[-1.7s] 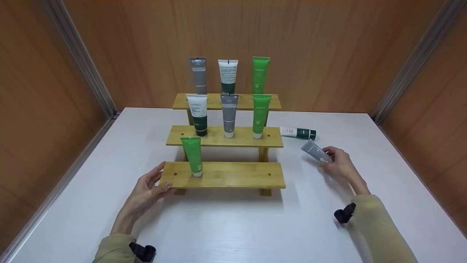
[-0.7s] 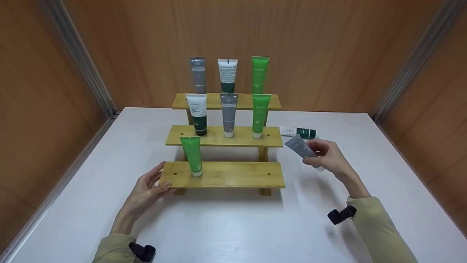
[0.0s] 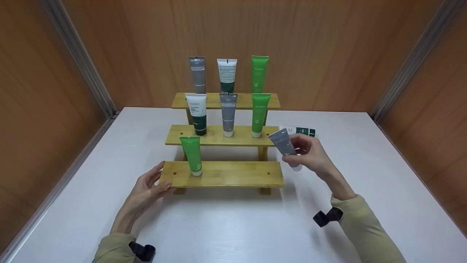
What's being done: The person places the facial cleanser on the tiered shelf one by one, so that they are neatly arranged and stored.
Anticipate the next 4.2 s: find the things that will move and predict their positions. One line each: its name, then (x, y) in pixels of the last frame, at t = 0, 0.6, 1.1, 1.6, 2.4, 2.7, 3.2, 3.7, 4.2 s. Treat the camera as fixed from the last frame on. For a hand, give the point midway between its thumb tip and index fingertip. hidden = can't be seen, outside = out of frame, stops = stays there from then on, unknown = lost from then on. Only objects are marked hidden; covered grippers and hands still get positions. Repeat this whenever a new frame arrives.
gray cleanser tube: (286, 148) (266, 151) (251, 151) (239, 153) (228, 153) (226, 154) stops
right hand: (280, 150) (261, 151) (245, 150) (232, 150) (221, 150) (220, 150) (218, 151) (220, 153) (270, 136)

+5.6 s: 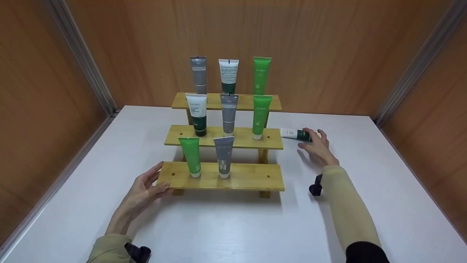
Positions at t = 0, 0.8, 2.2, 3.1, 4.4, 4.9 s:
white and dark green cleanser tube: (297, 134) (296, 138) (298, 165) (301, 159) (279, 158) (265, 159)
right hand: (298, 137) (299, 141) (297, 166) (298, 160) (274, 157) (262, 158)

